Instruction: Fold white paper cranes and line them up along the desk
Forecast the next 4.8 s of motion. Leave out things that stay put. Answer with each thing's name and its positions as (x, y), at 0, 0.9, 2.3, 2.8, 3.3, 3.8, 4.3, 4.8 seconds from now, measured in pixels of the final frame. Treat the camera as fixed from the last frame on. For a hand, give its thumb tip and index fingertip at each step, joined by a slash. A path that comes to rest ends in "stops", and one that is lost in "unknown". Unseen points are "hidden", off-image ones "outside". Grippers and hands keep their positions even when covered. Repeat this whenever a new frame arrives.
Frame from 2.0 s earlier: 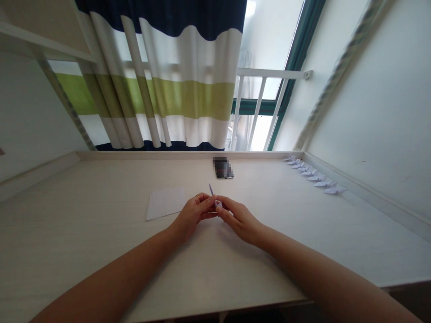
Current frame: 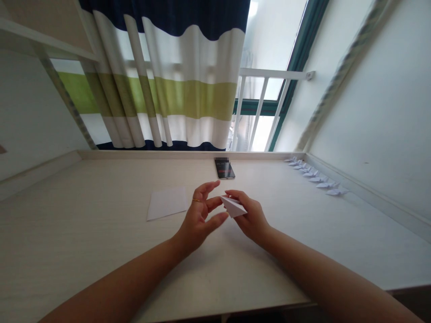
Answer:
folded white origami paper: (233, 207) (231, 215) (220, 214) (221, 215) (221, 216) (220, 215) (220, 208) (218, 206)
left hand: (226, 214)/(217, 185) (226, 209)/(225, 201) (219, 199)/(215, 202) (221, 203)/(219, 202) (220, 203)/(211, 196) (225, 211)/(214, 200) (223, 205)/(207, 197) (221, 206)/(208, 196)
right hand: (230, 208)/(225, 194) (232, 207)/(222, 200) (228, 203)/(225, 202) (223, 204)/(224, 211) (223, 203)/(226, 211) (223, 204)/(226, 212) (219, 207)/(223, 212) (218, 211)/(225, 218)

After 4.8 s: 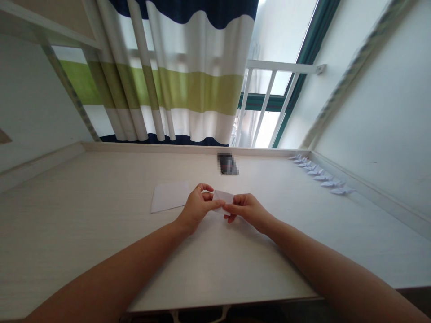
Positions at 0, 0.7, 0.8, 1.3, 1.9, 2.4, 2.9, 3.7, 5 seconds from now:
left hand: (225, 201)/(212, 190) (223, 196)/(206, 188) (223, 195)/(206, 188) (215, 188)/(206, 181) (216, 187)/(205, 182) (225, 196)/(212, 186) (220, 195)/(223, 189) (221, 198)/(224, 188) (221, 206)/(221, 203)
right hand: (221, 205)/(228, 213) (223, 205)/(230, 212) (223, 205)/(231, 214) (224, 205)/(232, 213) (227, 199)/(234, 208) (229, 195)/(235, 203) (231, 193)/(237, 202) (231, 194)/(238, 202) (229, 204)/(228, 204)

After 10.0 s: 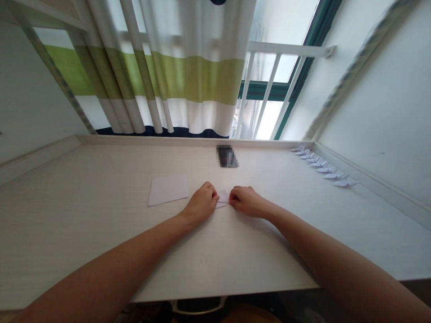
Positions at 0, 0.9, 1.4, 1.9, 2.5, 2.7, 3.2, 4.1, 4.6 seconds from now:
left hand: (218, 195)/(217, 199) (217, 196)/(219, 196) (218, 196)/(219, 196) (217, 196)/(219, 195) (217, 196)/(218, 194) (217, 196)/(218, 193) (213, 196)/(217, 195) (215, 198)/(216, 194) (223, 202)/(226, 201)
right hand: (233, 200)/(232, 206) (233, 201)/(231, 203) (232, 203)/(219, 203) (232, 204)/(218, 205) (235, 207)/(231, 212) (234, 207)/(233, 213) (234, 208)/(232, 211) (233, 207)/(238, 216) (232, 214)/(219, 215)

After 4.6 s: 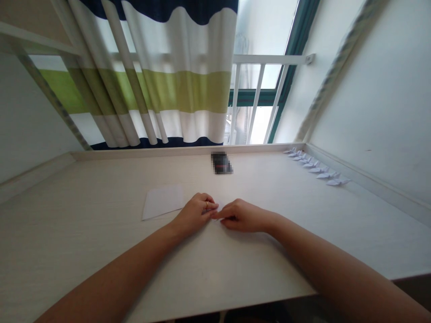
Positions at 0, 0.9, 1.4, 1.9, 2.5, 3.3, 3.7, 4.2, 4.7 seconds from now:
right hand: (227, 222)/(214, 224) (227, 215)/(222, 211) (220, 205)/(222, 208) (221, 205)/(224, 206) stops

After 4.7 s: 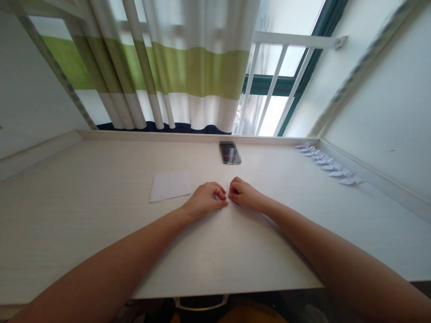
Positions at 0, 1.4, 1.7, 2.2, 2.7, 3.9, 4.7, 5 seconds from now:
left hand: (228, 203)/(226, 203) (226, 207)/(230, 204) (225, 207)/(229, 206) (225, 207)/(227, 207) (234, 199)/(225, 200) (223, 200)/(227, 196) (228, 189)/(223, 180) (230, 193)/(223, 182)
right hand: (232, 195)/(232, 198) (233, 195)/(231, 195) (233, 196)/(232, 195) (231, 196)/(230, 194) (232, 197)/(230, 196) (232, 204)/(232, 196) (232, 193)/(232, 194) (229, 198)/(230, 202)

